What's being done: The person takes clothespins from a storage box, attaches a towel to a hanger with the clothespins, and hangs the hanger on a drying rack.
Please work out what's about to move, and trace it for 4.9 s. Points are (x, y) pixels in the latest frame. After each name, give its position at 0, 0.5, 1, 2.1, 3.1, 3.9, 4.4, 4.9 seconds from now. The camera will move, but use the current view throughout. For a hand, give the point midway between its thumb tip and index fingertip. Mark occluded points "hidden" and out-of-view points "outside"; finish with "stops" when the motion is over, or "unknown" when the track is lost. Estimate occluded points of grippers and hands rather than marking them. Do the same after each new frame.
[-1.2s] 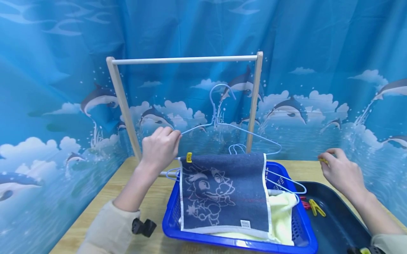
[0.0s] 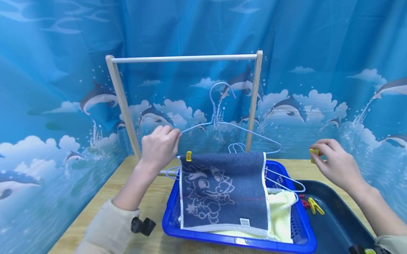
yellow clothespin: (314, 154) (304, 153) (292, 151) (271, 151) (266, 151) (267, 154) (265, 156) (264, 157)
right hand: (312, 154) (303, 152) (293, 150) (274, 151) (270, 151) (271, 156) (270, 158) (268, 158)

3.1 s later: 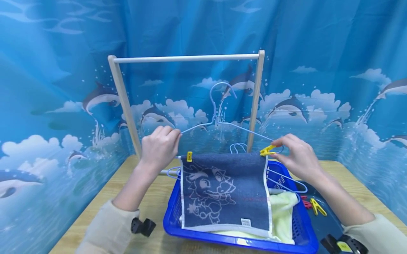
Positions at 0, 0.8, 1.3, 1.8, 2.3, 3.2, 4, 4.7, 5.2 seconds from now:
light blue wire hanger: (217, 121) (217, 122) (218, 123) (219, 125) (217, 124) (216, 122) (201, 113) (193, 110) (181, 103)
navy cartoon towel: (225, 192) (226, 192) (226, 192) (226, 192) (226, 192) (225, 194) (221, 189) (220, 188) (213, 181)
yellow clothespin: (189, 157) (190, 156) (191, 154) (192, 153) (191, 155) (189, 159) (178, 152) (173, 153) (163, 150)
yellow clothespin: (268, 151) (269, 155) (266, 156) (265, 157) (265, 158) (267, 157) (255, 141) (254, 141) (244, 133)
left hand: (180, 133) (181, 133) (181, 133) (181, 132) (180, 133) (179, 133) (164, 129) (158, 128) (146, 123)
right hand: (271, 151) (273, 157) (271, 158) (270, 158) (265, 159) (270, 159) (274, 129) (253, 131) (251, 131)

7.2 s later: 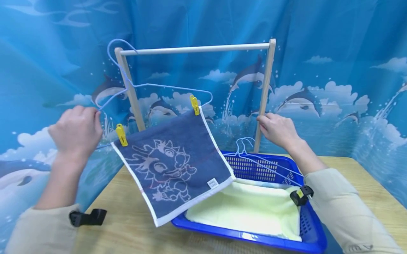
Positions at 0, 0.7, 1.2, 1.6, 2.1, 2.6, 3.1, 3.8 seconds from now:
light blue wire hanger: (128, 84) (120, 89) (112, 90) (115, 85) (117, 74) (127, 71) (128, 79) (130, 83)
navy cartoon towel: (172, 164) (159, 165) (147, 161) (138, 149) (140, 140) (147, 140) (146, 145) (147, 148)
yellow clothespin: (121, 135) (111, 138) (102, 137) (103, 130) (106, 119) (117, 114) (118, 120) (121, 124)
yellow clothespin: (195, 105) (180, 110) (170, 110) (167, 106) (164, 96) (169, 95) (169, 102) (170, 106)
left hand: (94, 110) (84, 116) (75, 119) (75, 117) (83, 103) (97, 94) (100, 102) (105, 107)

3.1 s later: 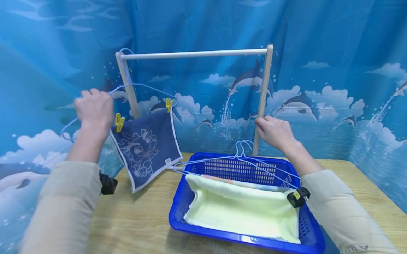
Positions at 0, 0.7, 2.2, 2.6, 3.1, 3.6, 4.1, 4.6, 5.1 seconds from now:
left hand: (101, 104) (106, 110) (165, 130) (182, 141) (199, 148) (211, 158) stops
right hand: (256, 126) (256, 126) (265, 146) (274, 155) (288, 167) (288, 172) stops

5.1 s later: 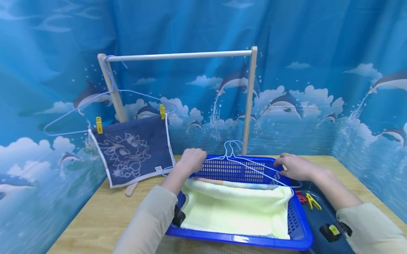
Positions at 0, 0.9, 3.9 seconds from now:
light blue wire hanger: (226, 157) (224, 147) (212, 116)
pale yellow towel: (234, 208) (233, 208) (232, 184)
left hand: (201, 162) (199, 154) (185, 127)

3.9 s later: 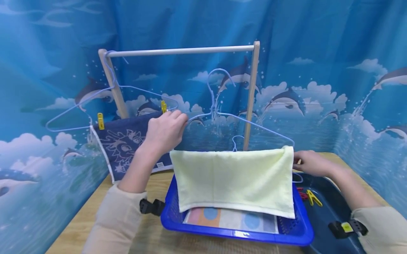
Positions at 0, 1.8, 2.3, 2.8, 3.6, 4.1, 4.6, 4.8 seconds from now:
yellow clothespin: (313, 198) hidden hidden (306, 197) (310, 178) (310, 175) stops

